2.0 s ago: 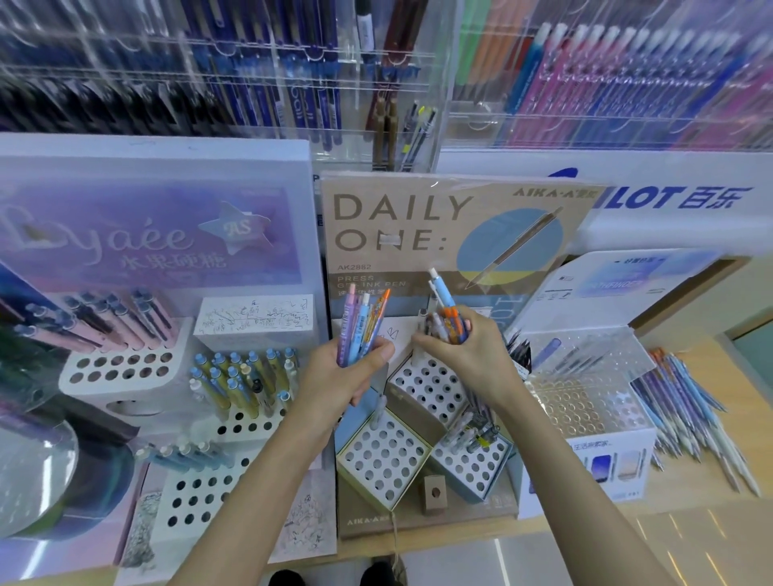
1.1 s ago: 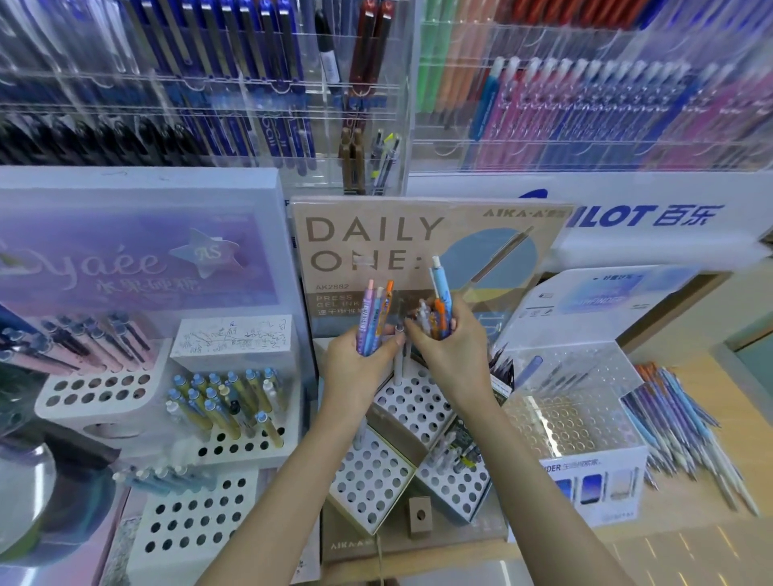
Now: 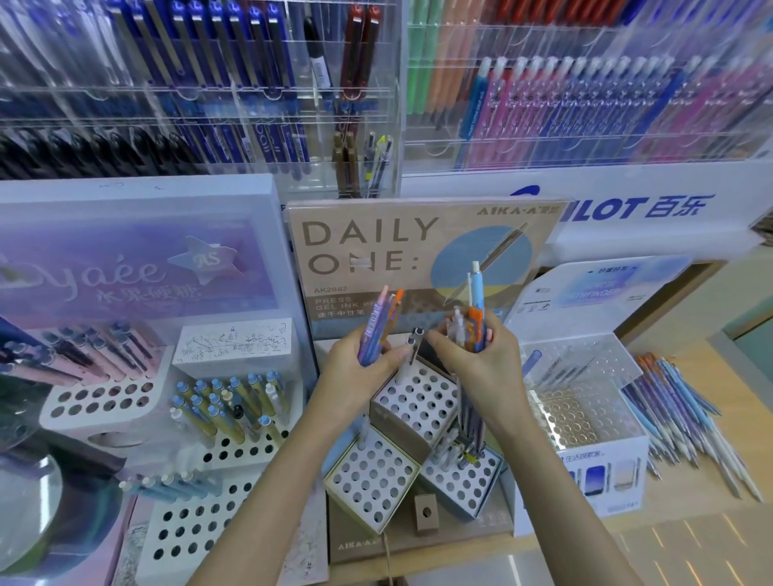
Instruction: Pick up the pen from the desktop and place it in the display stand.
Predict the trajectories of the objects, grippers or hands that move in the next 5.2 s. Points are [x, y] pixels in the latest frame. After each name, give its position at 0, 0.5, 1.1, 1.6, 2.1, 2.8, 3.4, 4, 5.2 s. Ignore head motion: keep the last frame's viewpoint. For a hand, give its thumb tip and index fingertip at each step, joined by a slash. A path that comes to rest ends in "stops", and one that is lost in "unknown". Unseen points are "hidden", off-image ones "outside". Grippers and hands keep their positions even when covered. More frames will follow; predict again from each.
bunch of assorted pens: [469, 343] [418, 436] [250, 491] [128, 502] outside outside outside outside outside
blue pen with orange top: [389, 324] [357, 411] [173, 494] [49, 495] outside outside outside outside hidden
light blue pen: [378, 331] [347, 379] [141, 484] outside outside outside outside outside outside
light blue pen: [477, 296] [414, 341] [246, 386] [120, 394] outside outside outside outside [100, 481]
purple pen with pink top: [372, 325] [329, 373] [119, 465] outside outside outside outside outside [41, 524]
left hand: [409, 343]/[398, 339] [360, 397]/[371, 384] [153, 482]/[190, 476] outside/[8, 553] outside outside outside outside [19, 557]/[62, 557]
right hand: [426, 332]/[442, 327] [373, 374]/[382, 394] [207, 431]/[210, 453] [78, 447]/[78, 470] outside outside outside outside [62, 519]/[44, 555]

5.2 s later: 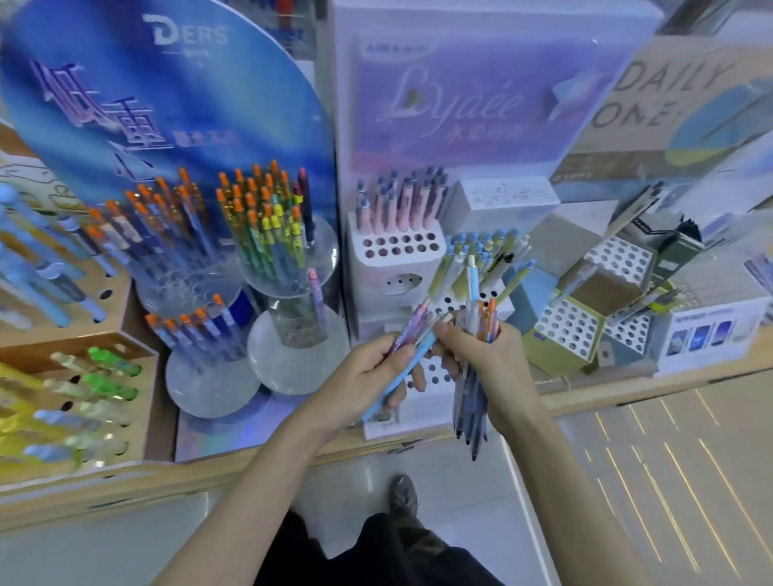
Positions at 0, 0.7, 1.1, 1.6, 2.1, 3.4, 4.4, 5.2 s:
bunch of assorted pens: [473, 381] [523, 308] [486, 319] [481, 322] [481, 371] [533, 341] [518, 328] [492, 320]
light blue pen: [401, 375] [478, 318] [459, 326] [452, 327] stops
light blue pen: [473, 290] [526, 278] [486, 293] [480, 297] [442, 300] [485, 321] [478, 320] [466, 325]
purple pen with pink top: [411, 330] [389, 309] [380, 307] [379, 305] [401, 275] [397, 292] [386, 304] [384, 322]
left hand: [414, 348]/[429, 355] [404, 325]/[418, 331] [390, 320]/[405, 326] [392, 319]/[406, 324] [439, 296]/[433, 291] [422, 302]/[424, 296] [405, 317]/[412, 315] [391, 340]/[400, 332]
right hand: [434, 324]/[438, 345] [498, 301]/[516, 321] [473, 315]/[489, 329] [462, 319]/[483, 333] [430, 357]/[437, 354] [495, 305]/[506, 321] [489, 306]/[502, 324] [469, 312]/[483, 324]

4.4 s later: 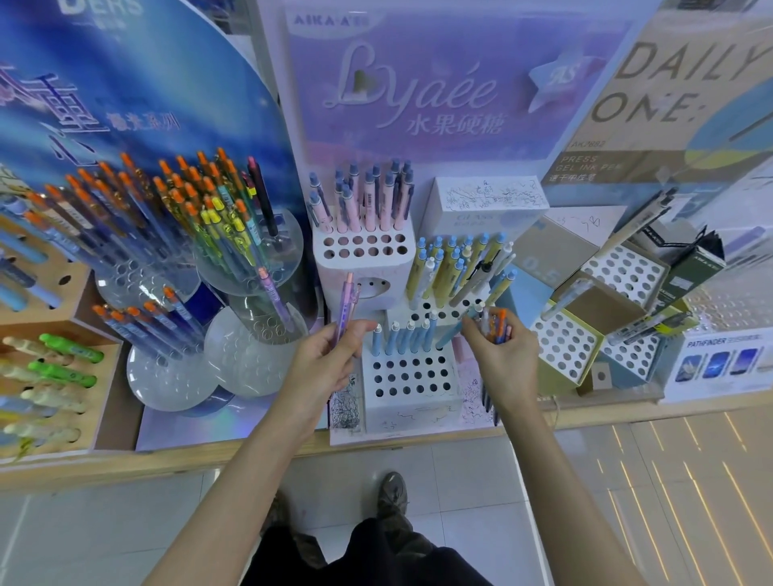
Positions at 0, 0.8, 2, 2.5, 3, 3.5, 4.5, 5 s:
bunch of assorted pens: [495, 344] [469, 332] [307, 311] [304, 299] [285, 305] [299, 314] [272, 313] [339, 344]
purple pen with pink top: [344, 309] [343, 328] [254, 302] [260, 299] [247, 308] [255, 310] [256, 293] [254, 302]
left hand: [361, 326]/[375, 323] [349, 349]/[359, 340] [256, 381]/[248, 348] [251, 380]/[246, 350] [247, 373]/[247, 344] [247, 373]/[247, 345] [241, 348]/[235, 322] [255, 288]/[255, 266]
right hand: [465, 318]/[478, 338] [446, 321]/[456, 336] [272, 289]/[262, 290] [273, 286]/[267, 286] [257, 299]/[248, 297] [277, 303]/[261, 304] [256, 306]/[263, 328] [309, 299]/[315, 315]

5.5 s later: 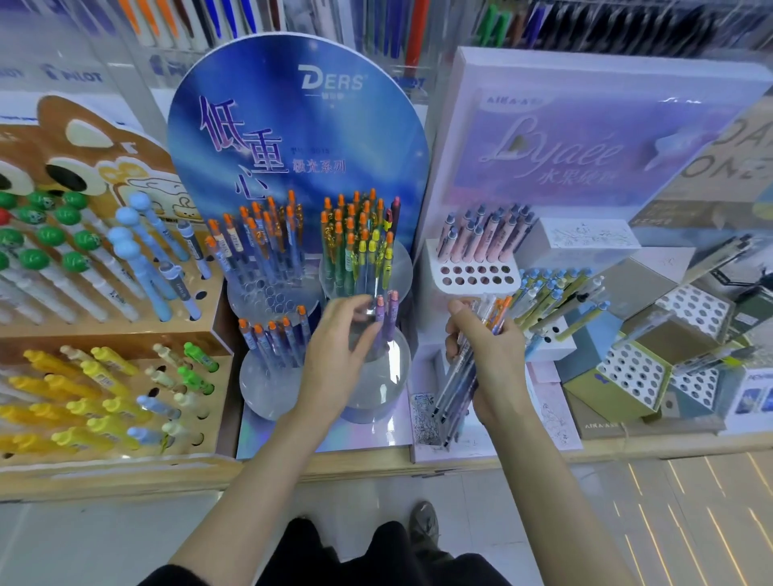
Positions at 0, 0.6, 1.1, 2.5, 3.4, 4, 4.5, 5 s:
bunch of assorted pens: [469, 369] [412, 354] [371, 334] [260, 351] [264, 339] [227, 367] [170, 379] [164, 380]
purple pen with pink top: hidden [423, 405] [391, 375] [364, 334] [363, 330] [368, 326] stops
blue pen with orange top: hidden hidden [388, 321] [276, 338] [293, 356] [305, 363] [270, 355] [254, 360]
blue pen with orange top: hidden hidden hidden hidden hidden [233, 357] [178, 373] [173, 373]
light blue pen: hidden hidden hidden hidden [288, 328] [246, 359] [191, 368] [185, 368]
left hand: [377, 323]/[373, 298] [429, 379]/[421, 373] [395, 364]/[389, 364] [283, 371]/[286, 373] [276, 355]/[290, 371] [242, 381]/[245, 386] [182, 402]/[186, 388] [177, 408]/[179, 393]
right hand: [450, 302]/[455, 313] [404, 291]/[398, 301] [399, 309]/[384, 301] [364, 325]/[360, 307] [368, 313]/[371, 285] [326, 324]/[336, 326] [273, 342]/[288, 336] [253, 354]/[265, 350]

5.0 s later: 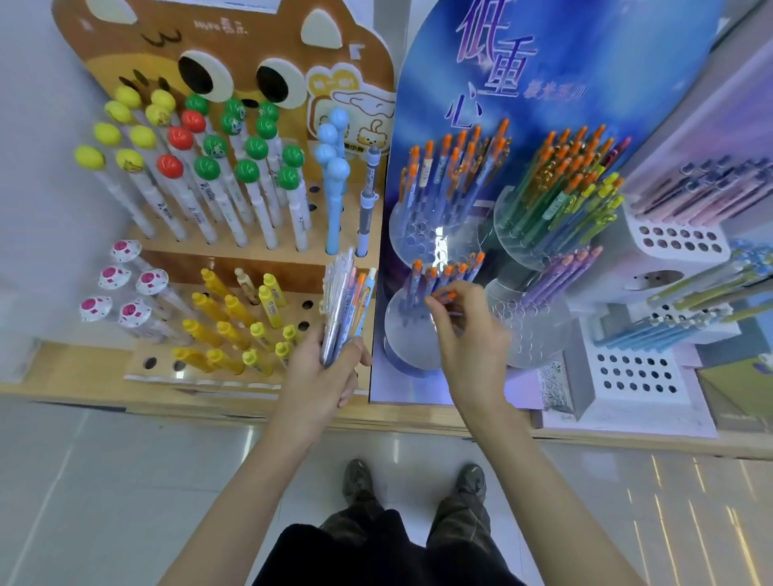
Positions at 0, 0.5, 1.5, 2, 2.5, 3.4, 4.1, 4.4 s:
bunch of assorted pens: [343, 314] [343, 312] [344, 309] [382, 305] [347, 306] [367, 303] [362, 308] [362, 307]
blue pen with orange top: [430, 304] [413, 292] hidden hidden hidden hidden hidden hidden
blue pen with orange top: [351, 308] [350, 307] [366, 309] [421, 294] [494, 313] [461, 300] [475, 300] [449, 309]
light blue pen: [362, 304] [361, 303] [380, 321] [402, 345] [374, 324] [392, 319] stops
purple pen with pink top: hidden hidden [352, 301] [397, 301] [358, 301] [378, 298] [374, 299] [372, 302]
left hand: [353, 343]/[359, 329] [355, 338]/[357, 324] [375, 329]/[373, 308] [389, 322]/[403, 338] [366, 323]/[370, 309] [385, 318]/[389, 313] stops
right hand: [430, 298]/[441, 295] [400, 282]/[417, 279] [390, 281]/[392, 305] [436, 265]/[432, 275] [506, 274]/[486, 260] [460, 288]/[468, 305] [481, 286]/[481, 299] [449, 301]/[456, 311]

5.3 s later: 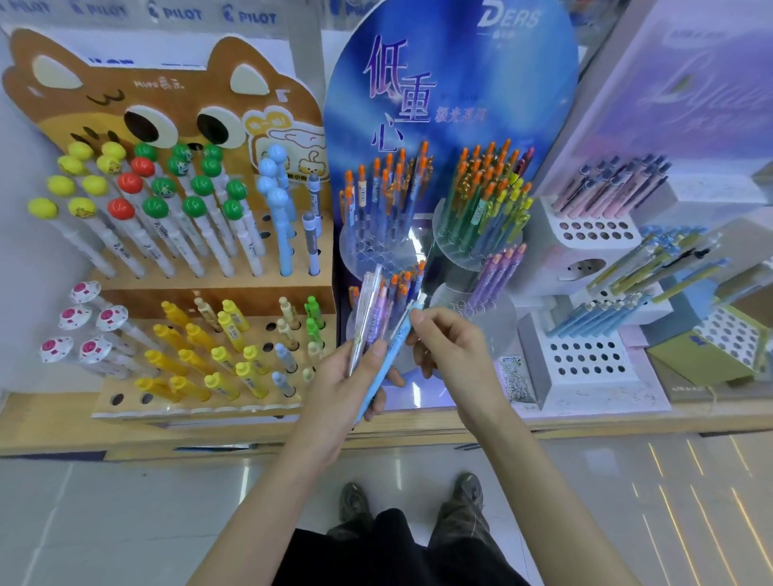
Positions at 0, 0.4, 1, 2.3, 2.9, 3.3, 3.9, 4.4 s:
bunch of assorted pens: [366, 324] [462, 322] [509, 318] [571, 312] [576, 309] [574, 312] [453, 314] [416, 303]
light blue pen: [386, 362] [549, 340] [616, 324] [636, 320] [640, 321] hidden hidden hidden
purple pen with pink top: [377, 314] [471, 319] [518, 314] [579, 309] [584, 305] [590, 331] [548, 303] [503, 277]
left hand: [383, 341]/[394, 352] [465, 342]/[475, 354] [517, 335]/[528, 350] [582, 329]/[591, 336] [590, 325]/[595, 333] [594, 327]/[594, 322] [467, 335]/[476, 333] [432, 318]/[430, 327]
right hand: [412, 313]/[410, 337] [584, 315]/[581, 324] [607, 325]/[614, 330] [647, 310]/[639, 297] [662, 328]/[639, 298] [603, 306]/[596, 319] [560, 282]/[564, 272] [512, 278]/[508, 250]

